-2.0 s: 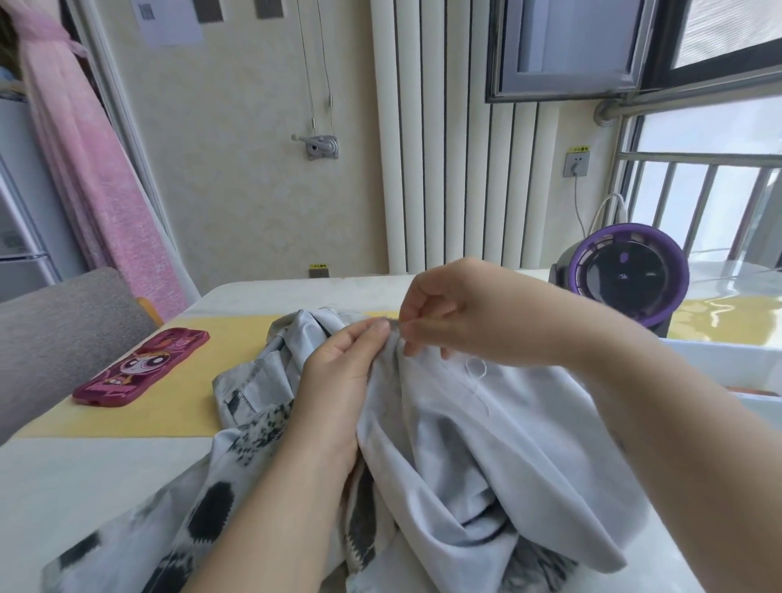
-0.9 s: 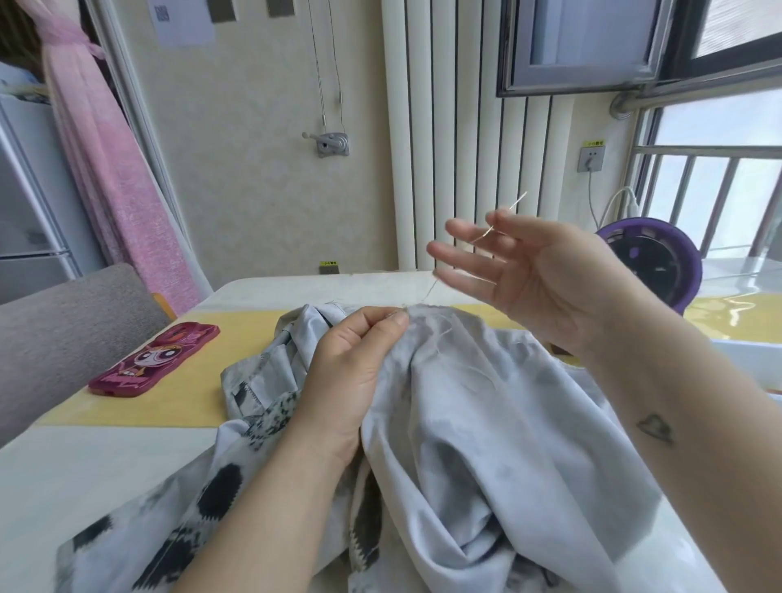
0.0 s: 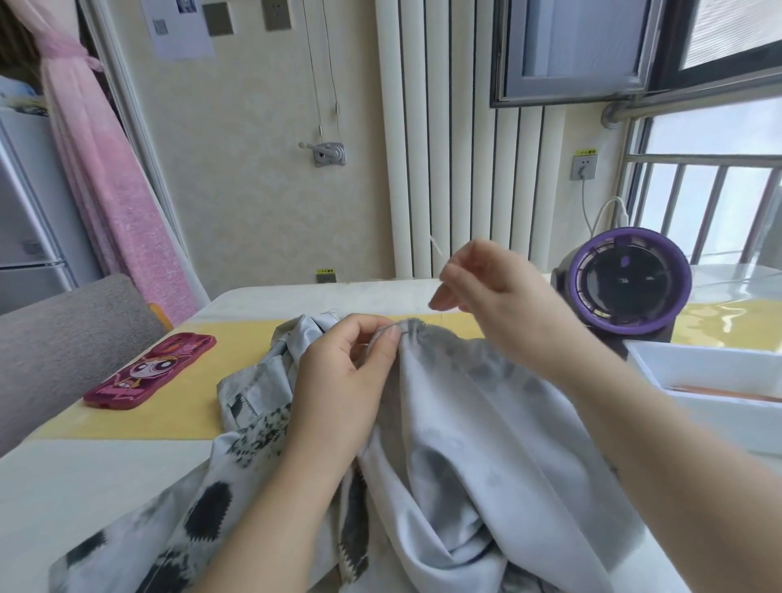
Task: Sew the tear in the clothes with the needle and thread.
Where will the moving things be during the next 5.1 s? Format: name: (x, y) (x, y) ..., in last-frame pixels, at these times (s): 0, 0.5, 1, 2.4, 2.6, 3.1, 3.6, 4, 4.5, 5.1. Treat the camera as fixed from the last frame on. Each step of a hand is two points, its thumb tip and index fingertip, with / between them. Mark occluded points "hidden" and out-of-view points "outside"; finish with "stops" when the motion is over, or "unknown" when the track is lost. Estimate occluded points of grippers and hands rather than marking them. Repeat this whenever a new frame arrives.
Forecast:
sewing needle with white thread: (441, 252) (428, 299) (442, 331) (399, 329) (416, 299) (410, 321) (426, 303) (475, 220) (444, 319) (442, 309)
left hand: (397, 326)/(407, 329) (411, 341)/(416, 336) (403, 338)/(408, 335) (399, 334)/(409, 330) (393, 334)/(398, 336) (387, 335)/(392, 337) (389, 337)/(396, 340) (379, 345)/(384, 348) (399, 332)/(405, 333) (410, 340)/(414, 349)
right hand: (445, 262)/(443, 280) (443, 300)/(447, 310) (459, 326)/(436, 336) (395, 330)/(388, 336) (415, 285)/(425, 297) (387, 340)/(405, 352) (394, 331)/(410, 341) (451, 241)/(463, 249) (430, 339)/(442, 350) (435, 326)/(433, 329)

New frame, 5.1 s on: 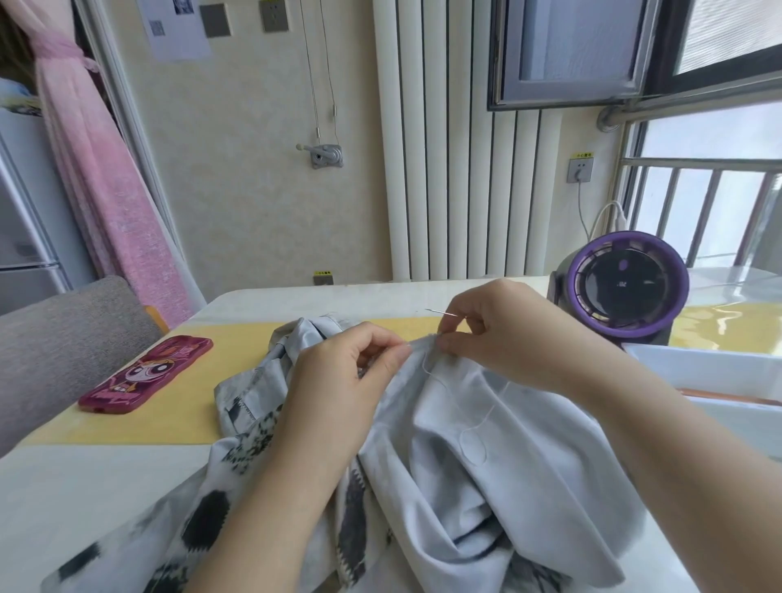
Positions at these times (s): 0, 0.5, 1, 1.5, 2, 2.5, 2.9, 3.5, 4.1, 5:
sewing needle with white thread: (442, 313) (440, 315) (415, 347) (415, 348) (418, 351) (393, 356) (403, 322) (487, 256) (483, 230) (426, 333)
left hand: (410, 344)/(415, 353) (421, 346)/(424, 354) (397, 339)/(401, 344) (396, 338)/(397, 341) (414, 347)/(421, 350) (380, 328)/(386, 328) (399, 327)/(402, 328) (415, 339)/(418, 336) (402, 334)/(407, 334) (424, 360)/(428, 363)
right hand: (435, 330)/(433, 333) (439, 332)/(440, 340) (433, 340)/(434, 365) (435, 340)/(436, 365) (435, 352)/(428, 369) (395, 355)/(391, 365) (408, 304)/(419, 321) (473, 254)/(478, 258) (475, 247)/(483, 257) (434, 327)/(441, 333)

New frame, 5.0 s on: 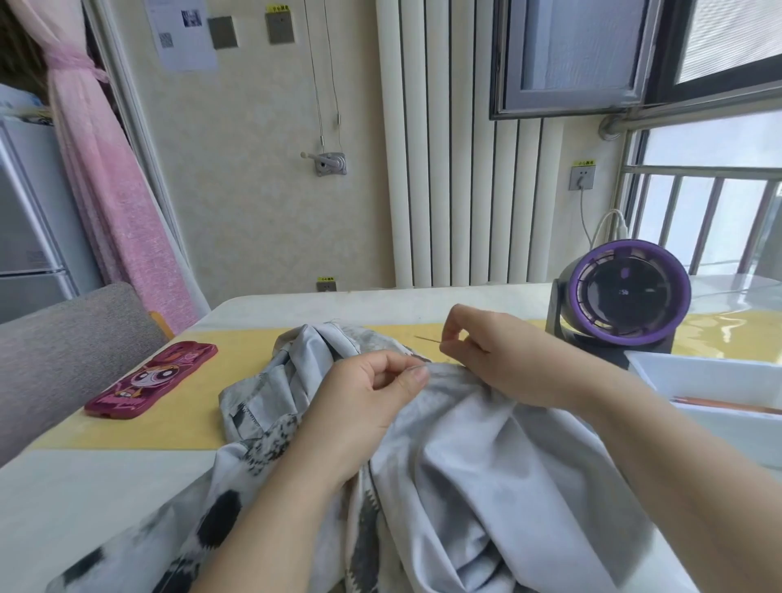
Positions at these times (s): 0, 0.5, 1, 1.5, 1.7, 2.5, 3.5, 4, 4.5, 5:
sewing needle with white thread: (429, 340) (447, 361) (444, 357) (434, 358) (431, 355) (412, 319) (424, 329) (460, 251) (445, 334) (468, 318)
left hand: (427, 367)/(431, 370) (419, 369)/(421, 365) (417, 370)/(417, 364) (420, 375)/(425, 369) (418, 375)/(429, 369) (400, 352)/(404, 346) (403, 350)/(405, 347) (391, 356)/(395, 357) (398, 348)/(406, 344) (408, 362)/(421, 345)
right hand: (437, 335)/(443, 340) (451, 360)/(445, 371) (446, 349)/(441, 364) (448, 354)/(433, 368) (447, 353)/(432, 369) (411, 309)/(413, 318) (397, 362)/(412, 359) (426, 292)/(433, 300) (421, 355)/(421, 351) (460, 343)/(467, 348)

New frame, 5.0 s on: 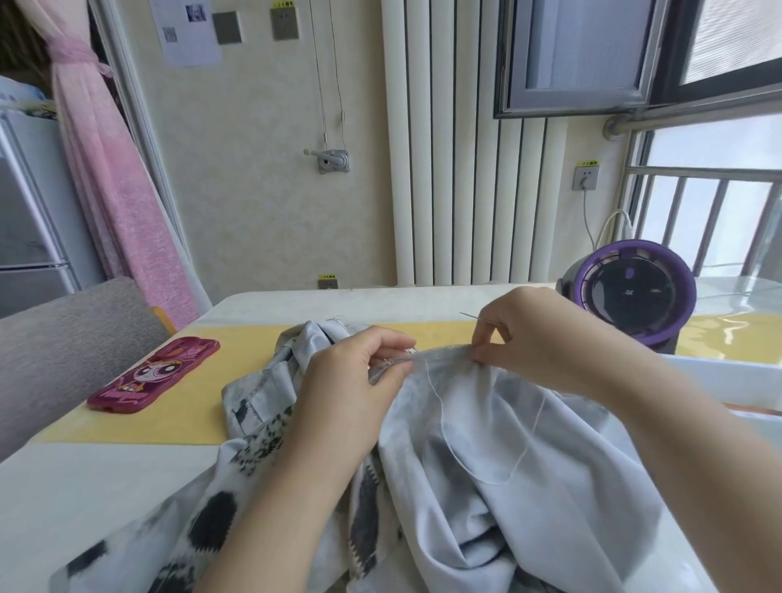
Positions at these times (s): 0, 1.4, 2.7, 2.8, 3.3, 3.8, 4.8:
sewing needle with white thread: (473, 317) (462, 291) (421, 351) (420, 352) (420, 353) (424, 341) (437, 301)
left hand: (413, 359)/(426, 342) (417, 342)/(424, 339) (401, 338)/(407, 352) (396, 338)/(402, 352) (394, 338)/(402, 349) (415, 340)/(421, 349) (418, 328)/(421, 339)
right hand: (465, 341)/(472, 347) (438, 328)/(453, 338) (441, 334)/(426, 368) (445, 345)/(430, 376) (445, 344)/(433, 378) (432, 340)/(422, 347) (423, 311)/(428, 342)

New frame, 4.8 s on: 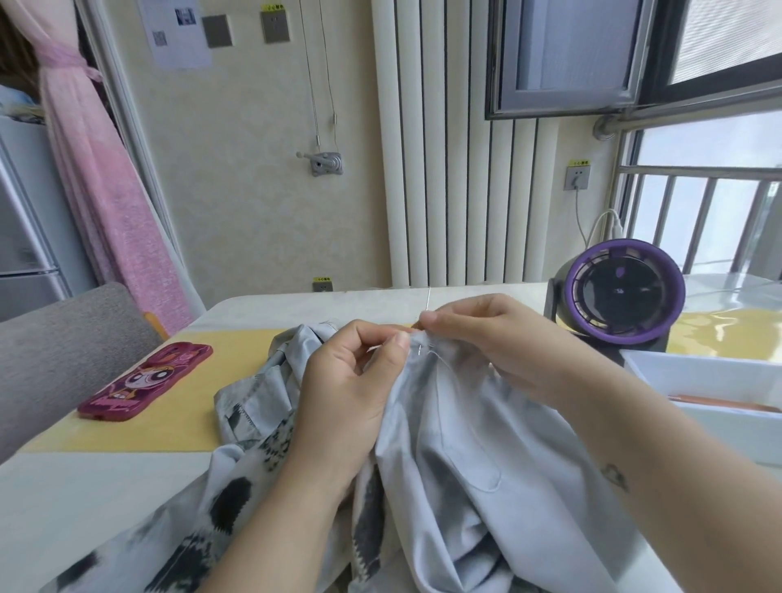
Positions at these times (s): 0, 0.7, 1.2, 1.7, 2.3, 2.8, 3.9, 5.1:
sewing needle with white thread: (428, 303) (462, 269) (436, 322) (431, 327) (417, 321) (391, 338) (412, 328) (413, 321)
left hand: (409, 330)/(412, 342) (395, 328)/(403, 346) (394, 336)/(402, 337) (393, 338)/(404, 338) (395, 332)/(410, 327) (388, 332)/(406, 328) (381, 332)/(387, 336) (384, 332)/(393, 336)
right hand: (414, 314)/(419, 344) (477, 281)/(471, 298) (444, 310)/(428, 316) (443, 320)/(427, 327) (440, 308)/(408, 311) (389, 343)/(385, 343) (385, 354)/(399, 366) (381, 335)/(394, 368)

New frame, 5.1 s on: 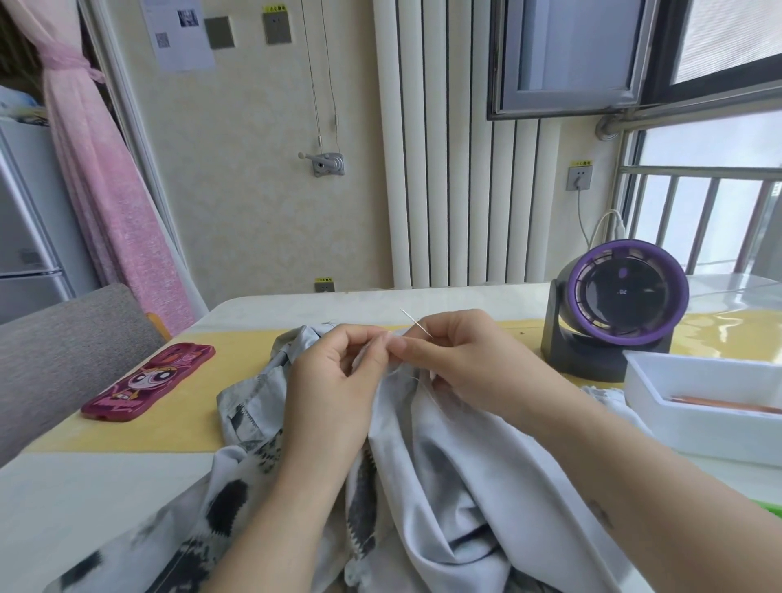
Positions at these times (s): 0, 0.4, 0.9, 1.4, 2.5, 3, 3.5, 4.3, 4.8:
gray garment with black pattern: (406, 468) (408, 469) (411, 467) (408, 466) (382, 546) (360, 592) (382, 520) (397, 507) (390, 522)
sewing needle with white thread: (415, 322) (421, 345) (457, 306) (457, 294) (437, 300) (398, 328) (474, 282) (482, 381) (510, 349)
left hand: (386, 333)/(395, 337) (373, 334)/(380, 339) (398, 334)/(403, 335) (387, 343)/(388, 347) (384, 504)/(383, 489) (381, 446)/(331, 508) (266, 403)/(264, 451) (309, 452)/(300, 484) (340, 491)/(327, 443)
right hand: (383, 336)/(397, 369) (411, 386)/(423, 407) (435, 332)/(449, 347) (448, 313)/(436, 304) (425, 338)/(437, 351) (386, 372)/(399, 393) (470, 314)/(474, 331) (490, 393)/(487, 384) (506, 372)/(506, 364)

